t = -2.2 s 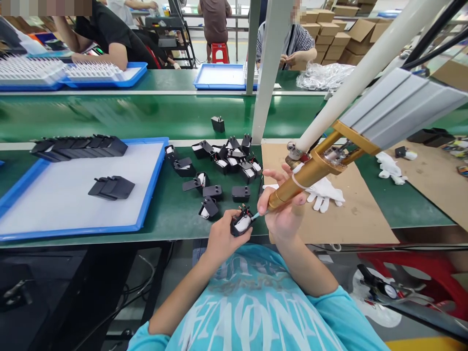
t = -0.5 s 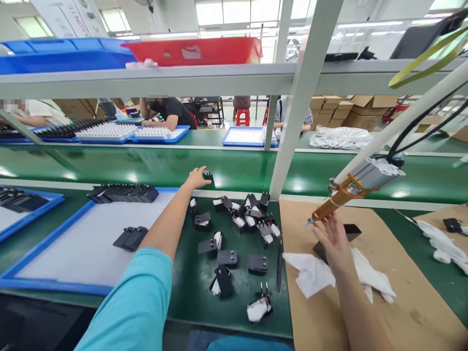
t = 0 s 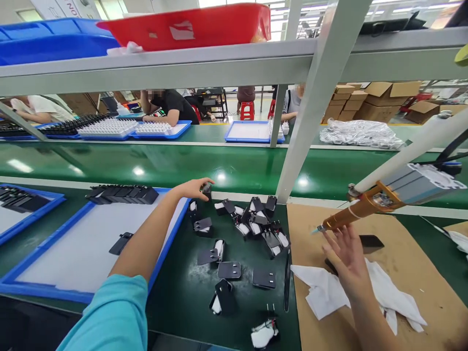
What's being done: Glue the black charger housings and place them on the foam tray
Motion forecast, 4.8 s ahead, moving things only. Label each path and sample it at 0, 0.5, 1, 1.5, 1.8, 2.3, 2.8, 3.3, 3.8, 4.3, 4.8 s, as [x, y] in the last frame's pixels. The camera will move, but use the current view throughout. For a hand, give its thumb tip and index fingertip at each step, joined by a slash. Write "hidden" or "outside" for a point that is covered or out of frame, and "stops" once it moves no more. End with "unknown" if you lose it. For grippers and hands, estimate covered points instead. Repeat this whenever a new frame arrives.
black charger housing: [265, 333] [265, 333] [265, 333] [265, 333] [265, 333] [265, 333] [265, 333] [265, 333] [257, 314] [258, 319] [262, 324]
black charger housing: [206, 189] [214, 205] hidden hidden hidden hidden hidden hidden hidden hidden hidden
black tweezers: [287, 280] [287, 280] [287, 280] [287, 280] [287, 280] [287, 280] [287, 280] [287, 280] [278, 278] outside outside
black charger housing: [264, 279] [264, 279] [264, 279] [264, 279] [264, 279] [262, 276] [267, 256] [273, 238] stops
black charger housing: [230, 270] [230, 270] [230, 270] [230, 270] [230, 270] [230, 270] [231, 268] [243, 249] stops
black charger housing: [223, 298] [223, 298] [223, 298] [223, 298] [223, 298] [223, 298] [225, 301] [217, 255] stops
black charger housing: [211, 254] [211, 254] [211, 254] [211, 254] [211, 254] [217, 244] [211, 238] stops
black charger housing: [203, 227] [203, 227] [203, 227] [204, 226] [206, 210] [214, 215] hidden hidden hidden hidden hidden
left hand: [207, 199]/[214, 185] [205, 208]/[202, 191] [227, 211]/[231, 196] [203, 236]/[208, 213] [209, 217]/[209, 201] [226, 249]/[218, 236] [224, 281]/[216, 246] [228, 300]/[222, 268] [260, 323]/[257, 298] [265, 324]/[252, 296] [264, 331]/[255, 301]
right hand: [325, 243]/[346, 217] [296, 231]/[299, 211] [261, 205]/[259, 195] [267, 245]/[267, 219] [273, 226]/[274, 210] [262, 283]/[258, 266] [240, 278]/[233, 255] [282, 271]/[268, 257] [299, 276]/[289, 271] outside outside

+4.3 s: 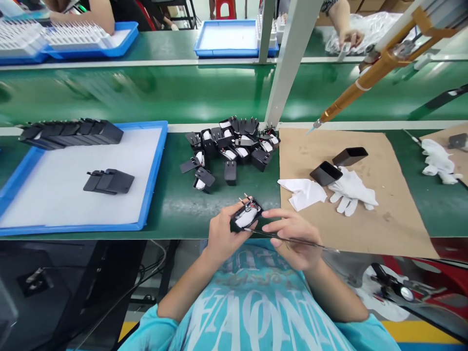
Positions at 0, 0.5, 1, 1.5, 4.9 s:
black charger housing: [246, 215] [250, 219] [250, 217] [235, 209] hidden
black tweezers: [289, 239] [291, 249] [290, 248] [289, 202] [259, 189]
small bunch of black chargers: [109, 181] [109, 181] [109, 181] [109, 181] [121, 162]
left hand: [253, 221]/[242, 205] [253, 225]/[244, 208] [253, 225]/[246, 209] [240, 215]/[235, 195] [133, 162]/[115, 151]
right hand: [273, 240]/[277, 242] [265, 239]/[267, 244] [265, 237]/[267, 241] [280, 199]/[272, 193] [305, 209]/[305, 194]

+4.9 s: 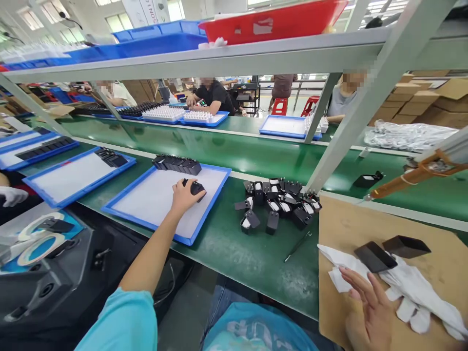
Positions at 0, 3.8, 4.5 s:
small bunch of black chargers: [193, 187] [209, 173] [209, 173]
left hand: [203, 190]/[196, 179] outside [275, 263]/[272, 237]
right hand: [351, 287]/[350, 269] [282, 260]/[264, 244] [281, 258]/[276, 244]

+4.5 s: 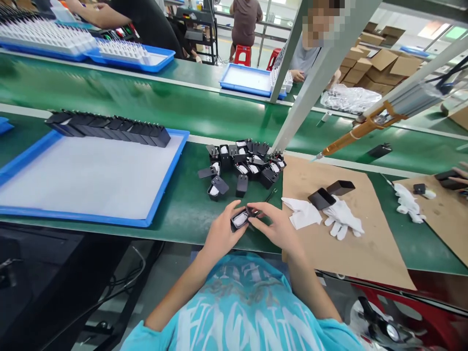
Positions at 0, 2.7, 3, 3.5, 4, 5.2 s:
gold glue dispenser: [353, 136] [373, 190] [375, 186] [354, 185] [354, 187] [351, 184]
black charger housing: [241, 218] [233, 217] [235, 219] [234, 222] [235, 223] [229, 217]
left hand: [245, 223]/[242, 201] [242, 222]/[233, 209] [243, 222]/[236, 208] [240, 225]/[238, 210] [241, 226]/[239, 211] [235, 221]/[233, 207]
right hand: [251, 218]/[246, 206] [317, 200]/[292, 175] [319, 197]/[292, 175] [324, 198]/[296, 176] [326, 200]/[297, 184] [337, 203]/[304, 178]

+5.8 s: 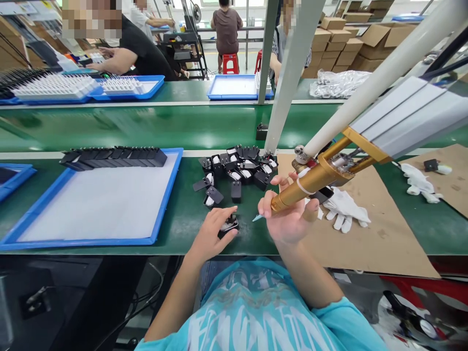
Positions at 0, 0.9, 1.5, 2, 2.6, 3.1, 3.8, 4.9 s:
gold glue dispenser: [311, 181] [316, 181] [322, 182] [328, 179] [336, 177] [335, 182] [314, 181] [300, 183]
black charger housing: [227, 226] [226, 221] [166, 188] hidden hidden hidden hidden hidden
black charger housing: [262, 132] [262, 132] [262, 132] [262, 132] [217, 96] [227, 228] [229, 226] [232, 231]
left hand: [232, 225]/[238, 210] [223, 213]/[227, 203] [163, 185]/[160, 174] [176, 149]/[167, 136] [212, 129]/[199, 112] [219, 242]/[237, 215] [223, 227]/[224, 218] [237, 234]/[233, 220]
right hand: [318, 197]/[289, 183] [318, 198]/[293, 185] [322, 199]/[303, 177] [326, 199]/[306, 179] [334, 205]/[314, 181] [329, 206]/[315, 183] [305, 198]/[293, 175] [294, 202]/[276, 180]

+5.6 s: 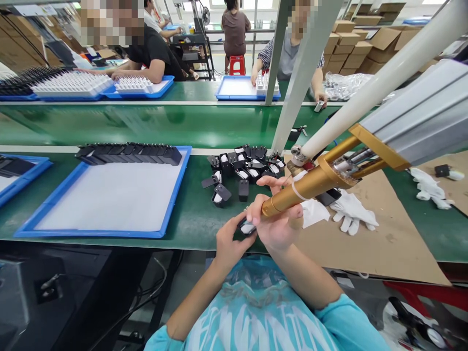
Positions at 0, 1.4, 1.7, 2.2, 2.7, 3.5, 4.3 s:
gold glue dispenser: [307, 185] [353, 102] stops
left hand: [253, 230]/[248, 215] [239, 222]/[244, 206] [243, 229]/[242, 213] [241, 227]/[247, 220] [243, 230]/[240, 215] [244, 231]/[246, 232] [240, 228]/[239, 224]
right hand: [300, 204]/[279, 187] [256, 217]/[251, 211] [266, 216]/[253, 216] [262, 210]/[257, 211] [261, 220]/[252, 224] [263, 215]/[260, 217] [250, 220]/[241, 215]

